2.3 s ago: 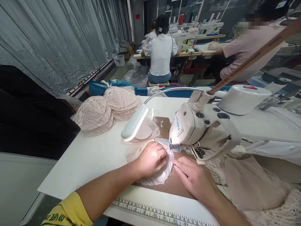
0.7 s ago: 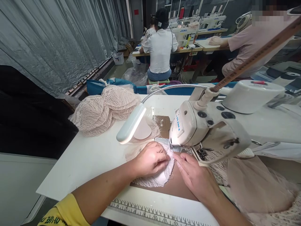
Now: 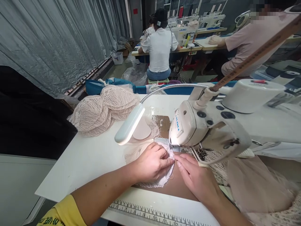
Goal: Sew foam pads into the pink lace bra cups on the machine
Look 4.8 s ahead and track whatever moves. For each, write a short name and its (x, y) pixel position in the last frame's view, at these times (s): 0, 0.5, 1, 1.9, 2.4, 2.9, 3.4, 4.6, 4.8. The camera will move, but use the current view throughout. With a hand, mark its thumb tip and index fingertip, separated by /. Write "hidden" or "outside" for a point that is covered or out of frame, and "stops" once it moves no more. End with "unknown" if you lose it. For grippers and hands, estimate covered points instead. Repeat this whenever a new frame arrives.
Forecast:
pink lace bra cup with foam pad: (155, 172) (154, 172) (154, 172) (154, 172) (153, 164) (152, 158) (153, 157) (154, 150) (154, 150)
left hand: (171, 167)/(175, 161) (171, 160)/(167, 163) (171, 160)/(167, 164) (170, 164)/(172, 158) (167, 159)/(170, 150) (167, 162)/(172, 156) (167, 160)/(171, 153) (165, 159)/(169, 158) (165, 161)/(170, 157)
right hand: (182, 162)/(173, 155) (181, 165)/(172, 158) (178, 168)/(172, 168) (182, 165)/(170, 158) (182, 161)/(171, 152) (182, 158)/(173, 152) (180, 158)/(170, 151) (181, 161)/(170, 155) (181, 162)/(170, 154)

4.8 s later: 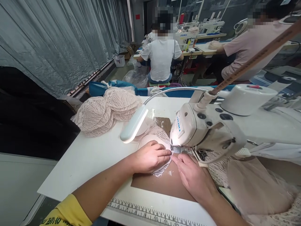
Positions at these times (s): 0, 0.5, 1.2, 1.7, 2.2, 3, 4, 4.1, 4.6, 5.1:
pink lace bra cup with foam pad: (155, 151) (155, 149) (156, 147) (156, 147) (156, 144) (155, 145) (155, 144) (155, 144) (155, 142) (153, 139)
left hand: (166, 162)/(171, 159) (168, 166)/(172, 158) (164, 158)/(164, 159) (165, 163)/(171, 159) (165, 163)/(171, 156) (161, 165)/(169, 165) (165, 161)/(172, 156) (165, 160)/(172, 155) (167, 159)/(172, 154) (163, 153)/(170, 149)
right hand: (182, 163)/(171, 155) (183, 164)/(173, 157) (182, 166)/(172, 159) (184, 168)/(171, 161) (183, 164)/(172, 156) (183, 173)/(170, 168) (182, 173)/(171, 171) (182, 173)/(171, 171) (184, 164)/(173, 158) (183, 162)/(172, 155)

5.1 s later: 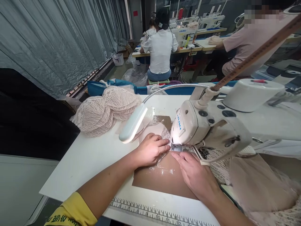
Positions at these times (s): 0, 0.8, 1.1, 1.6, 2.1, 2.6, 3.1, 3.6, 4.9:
pink lace bra cup with foam pad: (153, 138) (158, 157) (158, 156) (155, 149) (152, 140) (153, 138) (159, 165) (159, 176) (163, 201)
metal thread snips: hidden hidden hidden hidden hidden hidden (206, 176) (215, 178) (174, 170)
left hand: (164, 152)/(171, 148) (169, 167)/(169, 162) (170, 167)/(173, 159) (165, 162)/(172, 155) (162, 153)/(170, 147) (168, 156)/(167, 143) (163, 182)/(167, 186) (159, 158)/(159, 141) (170, 177)/(164, 177)
right hand: (184, 160)/(173, 153) (186, 163)/(176, 156) (183, 165)/(174, 159) (185, 169)/(174, 164) (181, 163)/(172, 156) (185, 162)/(178, 155) (222, 189)/(206, 177) (221, 188)/(212, 173) (172, 170)/(167, 169)

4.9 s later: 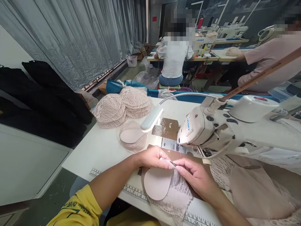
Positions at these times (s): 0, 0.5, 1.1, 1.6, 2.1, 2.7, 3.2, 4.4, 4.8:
pink lace bra cup with foam pad: (166, 188) (170, 188) (171, 183) (171, 182) (172, 181) (166, 171) (168, 176) (163, 170) (167, 171)
foam pad on sheer pink mesh: (132, 135) (132, 135) (132, 135) (132, 135) (132, 135) (132, 135) (132, 135) (166, 120) (168, 118)
metal thread snips: (178, 166) (185, 165) (188, 164) (188, 163) (188, 167) (184, 166) (184, 167) (180, 166) (181, 165)
left hand: (174, 169)/(168, 171) (167, 168)/(169, 163) (156, 155)/(160, 150) (166, 153)/(168, 147) (161, 154)/(153, 159) (168, 147)/(169, 149) (173, 160)/(174, 161) (168, 139)/(172, 138) (173, 157)/(178, 153)
right hand: (177, 165)/(171, 165) (175, 163)/(174, 166) (180, 163)/(176, 164) (182, 162)/(183, 165) (186, 167)/(186, 171) (186, 167)/(180, 159) (187, 167)/(181, 169) (188, 169)/(177, 160) (188, 166)/(178, 155)

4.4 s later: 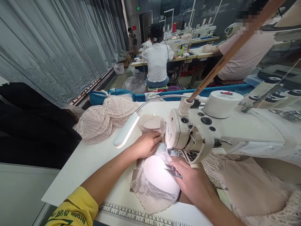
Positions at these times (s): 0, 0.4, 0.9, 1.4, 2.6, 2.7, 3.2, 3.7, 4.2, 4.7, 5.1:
pink lace bra cup with foam pad: (157, 180) (160, 181) (156, 174) (152, 168) (152, 160) (151, 160) (153, 159) (153, 157) (153, 155) stops
metal thread snips: (174, 171) (175, 170) (174, 170) (174, 173) (172, 169) (173, 170) (173, 169) (174, 172) (177, 169) (180, 168) (174, 173)
left hand: (158, 145)/(162, 142) (164, 164)/(168, 159) (162, 166)/(169, 155) (165, 167)/(170, 159) (164, 163)/(168, 156) (164, 162)/(168, 156) (164, 161)/(169, 156) (163, 161)/(168, 156) (163, 171)/(166, 157) (162, 170)/(164, 164) (162, 166)/(168, 157)
right hand: (182, 173)/(170, 165) (181, 170)/(170, 159) (182, 169)/(170, 160) (181, 172)/(169, 161) (182, 167)/(171, 157) (183, 168)/(171, 159) (181, 167)/(171, 158) (182, 170)/(170, 159) (181, 166)/(171, 158) (181, 165)/(171, 159) (180, 171)/(168, 160)

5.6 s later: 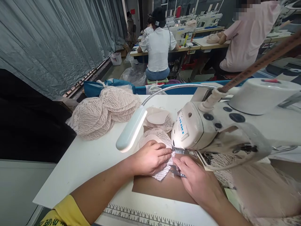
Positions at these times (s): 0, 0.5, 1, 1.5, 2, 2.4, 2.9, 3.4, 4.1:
pink lace bra cup with foam pad: (156, 153) (157, 150) (156, 149) (155, 148) (159, 201) (160, 205) (163, 198) (165, 198) (167, 201)
metal thread snips: (178, 171) (178, 170) (177, 171) (179, 167) (186, 166) (184, 171) (187, 174) (186, 173) (184, 173)
left hand: (168, 165)/(174, 156) (169, 163)/(173, 155) (168, 161)/(174, 156) (168, 163)/(172, 151) (170, 196)/(162, 176) (164, 179)/(161, 177) (166, 180)/(165, 172) (159, 179)/(158, 172) (152, 174)/(156, 166)
right hand: (189, 171)/(174, 159) (189, 170)/(174, 157) (188, 170)/(173, 158) (188, 167)/(175, 156) (180, 165)/(173, 155) (176, 171)/(170, 158) (179, 173)/(173, 161) (178, 172)/(172, 166) (175, 171)/(173, 174)

